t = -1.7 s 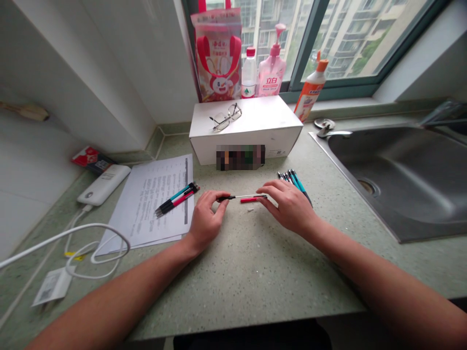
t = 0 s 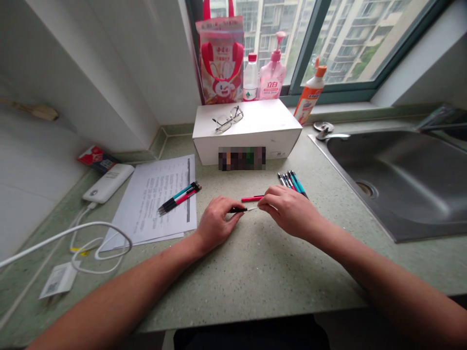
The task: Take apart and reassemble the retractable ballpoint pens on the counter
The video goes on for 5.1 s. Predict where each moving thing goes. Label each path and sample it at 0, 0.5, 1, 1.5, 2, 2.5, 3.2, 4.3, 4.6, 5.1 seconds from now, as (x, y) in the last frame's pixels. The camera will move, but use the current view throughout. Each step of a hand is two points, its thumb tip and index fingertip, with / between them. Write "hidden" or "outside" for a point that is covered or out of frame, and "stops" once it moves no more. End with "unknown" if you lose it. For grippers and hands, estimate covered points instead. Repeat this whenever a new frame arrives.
black pen grip section: (236, 210) (238, 206) (236, 205) (247, 213) (249, 209) (250, 211) (251, 209) (253, 228) (254, 228) (255, 211)
thin white ink refill: (252, 208) (260, 216) (253, 216) stops
right hand: (261, 205)/(261, 211) (266, 216)/(268, 218) (263, 215)/(265, 217) (254, 216)/(256, 219) (256, 213)/(255, 214) (255, 212)/(258, 217) (255, 214)/(253, 213) (256, 231)/(252, 226) (256, 229)/(255, 226) (257, 214)/(257, 212)

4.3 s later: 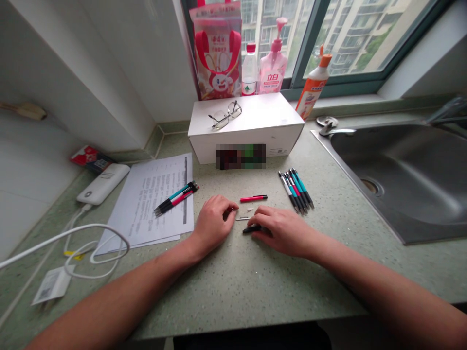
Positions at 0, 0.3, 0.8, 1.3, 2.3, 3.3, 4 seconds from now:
black pen grip section: (252, 229) (252, 230) (254, 213) (255, 215) (250, 215) (250, 215) (257, 227)
left hand: (234, 211)/(237, 212) (235, 210)/(236, 211) (241, 214)/(244, 213) (245, 218)/(246, 216) (245, 220)/(245, 217) (245, 219)/(245, 216) (249, 228)/(250, 228)
right hand: (255, 233)/(251, 228) (255, 230)/(254, 228) (255, 216)/(256, 214) (254, 218)/(256, 216) (253, 220)/(249, 214) (254, 218)/(253, 217) (257, 217)/(258, 218)

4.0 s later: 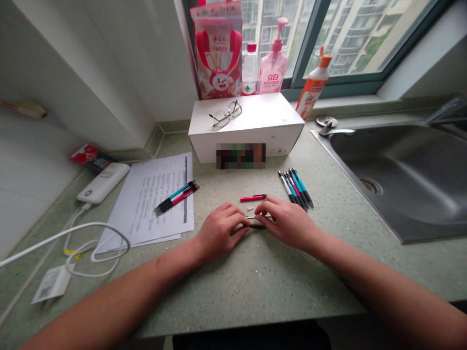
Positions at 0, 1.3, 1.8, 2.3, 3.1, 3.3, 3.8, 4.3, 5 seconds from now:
red pen barrel: (253, 197) (253, 197) (253, 197) (253, 198) (254, 208) (252, 210) (249, 210) (263, 191) (267, 188)
thin white ink refill: (252, 217) (255, 217) (252, 218) (257, 216) (255, 215) (253, 216) (253, 222) (257, 222) (244, 192)
left hand: (249, 227)/(249, 227) (243, 216)/(243, 217) (244, 216)/(242, 218) (246, 216)/(251, 208) (243, 212)/(243, 212) (242, 212)/(243, 212) (241, 211)/(242, 211) (243, 215)/(243, 214) (226, 199)/(227, 200)
right hand: (257, 216)/(258, 218) (270, 213)/(271, 216) (260, 215)/(262, 218) (257, 206)/(252, 197) (259, 206)/(258, 207) (259, 208)/(257, 207) (253, 210)/(253, 210) (265, 197)/(261, 194) (273, 191)/(261, 187)

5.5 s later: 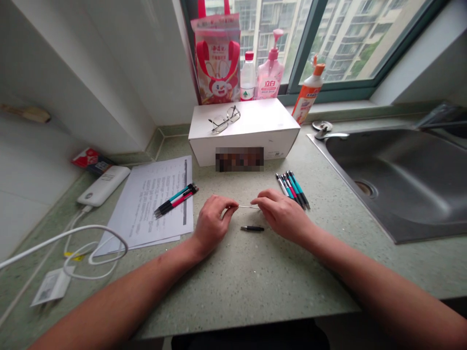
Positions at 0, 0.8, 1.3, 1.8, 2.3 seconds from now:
black pen grip section: (252, 228) (252, 228) (252, 228) (253, 228) (230, 196)
thin white ink refill: (248, 207) (249, 204) (247, 205) (255, 190) (252, 194)
left hand: (235, 207)/(236, 208) (232, 205)/(233, 205) (232, 206)/(233, 207) (252, 230)/(252, 221) (227, 201)/(227, 197)
right hand: (265, 203)/(254, 203) (273, 206)/(271, 205) (269, 207)/(267, 208) (267, 201)/(257, 192) (268, 199)/(259, 195)

